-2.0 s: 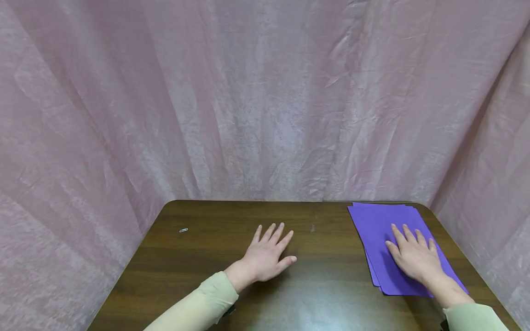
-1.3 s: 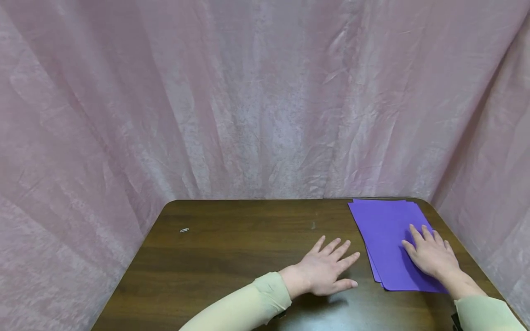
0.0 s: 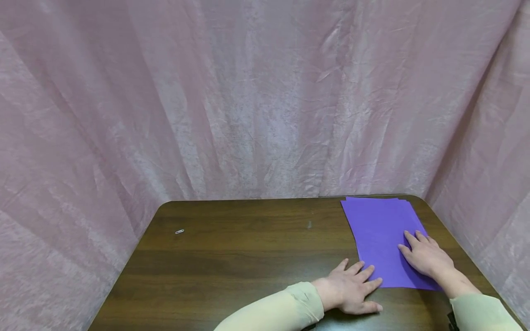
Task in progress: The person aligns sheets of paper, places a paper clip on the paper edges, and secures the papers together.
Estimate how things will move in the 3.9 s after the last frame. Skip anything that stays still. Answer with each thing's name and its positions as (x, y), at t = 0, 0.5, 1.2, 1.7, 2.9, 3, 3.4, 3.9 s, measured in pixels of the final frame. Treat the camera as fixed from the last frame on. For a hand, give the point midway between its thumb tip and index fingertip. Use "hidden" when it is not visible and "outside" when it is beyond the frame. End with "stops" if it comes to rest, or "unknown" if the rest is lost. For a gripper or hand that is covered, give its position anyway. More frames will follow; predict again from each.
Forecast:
stack of purple paper: (391, 239) (387, 240) (376, 242) (367, 242) (364, 244) (362, 244) (357, 245) (345, 246)

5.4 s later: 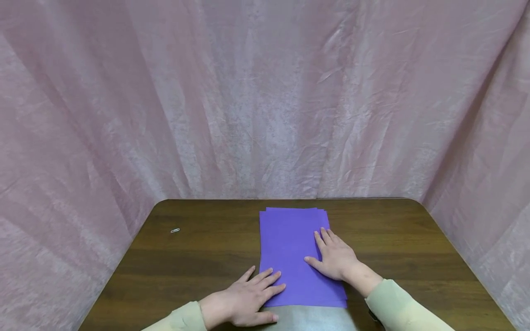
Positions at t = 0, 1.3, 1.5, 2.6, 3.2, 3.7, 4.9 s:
left hand: (281, 301) (268, 259) (254, 242) (243, 238) (245, 239) unknown
right hand: (308, 244) (318, 234) (329, 236) (336, 239) (335, 241) (335, 241) (331, 243)

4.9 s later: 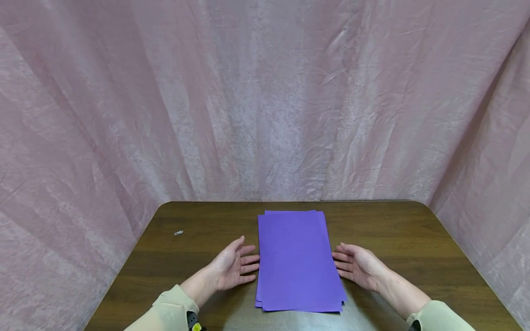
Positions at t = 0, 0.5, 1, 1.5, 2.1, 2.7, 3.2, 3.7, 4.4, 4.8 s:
stack of purple paper: (296, 257) (298, 257) (298, 257) (298, 256) (298, 256) (298, 252) (299, 254) (300, 250) (299, 233) (298, 228)
left hand: (248, 242) (253, 244) (262, 247) (270, 251) (271, 253) (268, 253) (270, 254) (271, 248) (271, 236) (270, 231)
right hand: (336, 246) (326, 252) (322, 256) (322, 257) (319, 256) (321, 251) (320, 252) (321, 247) (322, 234) (321, 231)

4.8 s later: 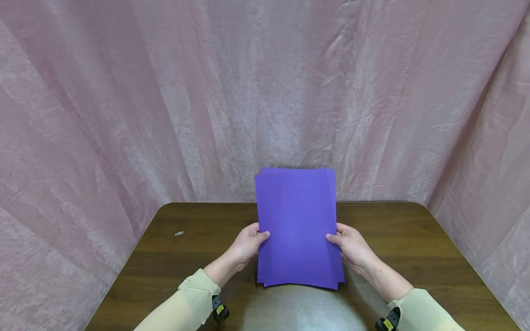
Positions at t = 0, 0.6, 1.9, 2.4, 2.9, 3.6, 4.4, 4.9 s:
stack of purple paper: (297, 228) (297, 221) (297, 209) (297, 211) (298, 212) (299, 215) stops
left hand: (270, 231) (268, 226) (268, 216) (268, 219) stops
right hand: (320, 231) (320, 225) (321, 218) (322, 220) (322, 222) (321, 224) stops

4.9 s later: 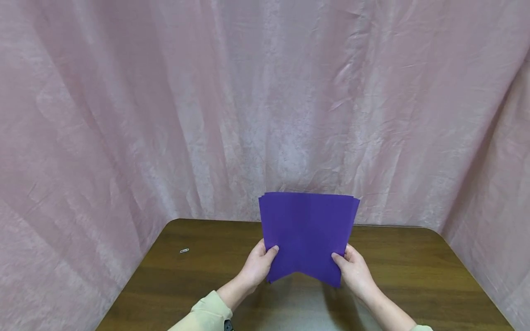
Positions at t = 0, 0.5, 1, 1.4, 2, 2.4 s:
left hand: (277, 241) (277, 243) (277, 245) (277, 244) (274, 228) (275, 228)

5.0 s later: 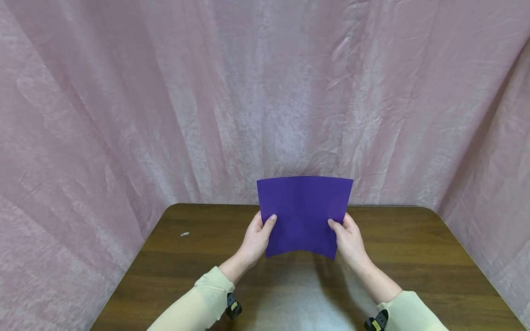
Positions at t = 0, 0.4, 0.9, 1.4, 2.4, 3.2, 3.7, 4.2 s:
right hand: (324, 215) (324, 215) (324, 217) (324, 216) (324, 215) (324, 213) (330, 200) (332, 172)

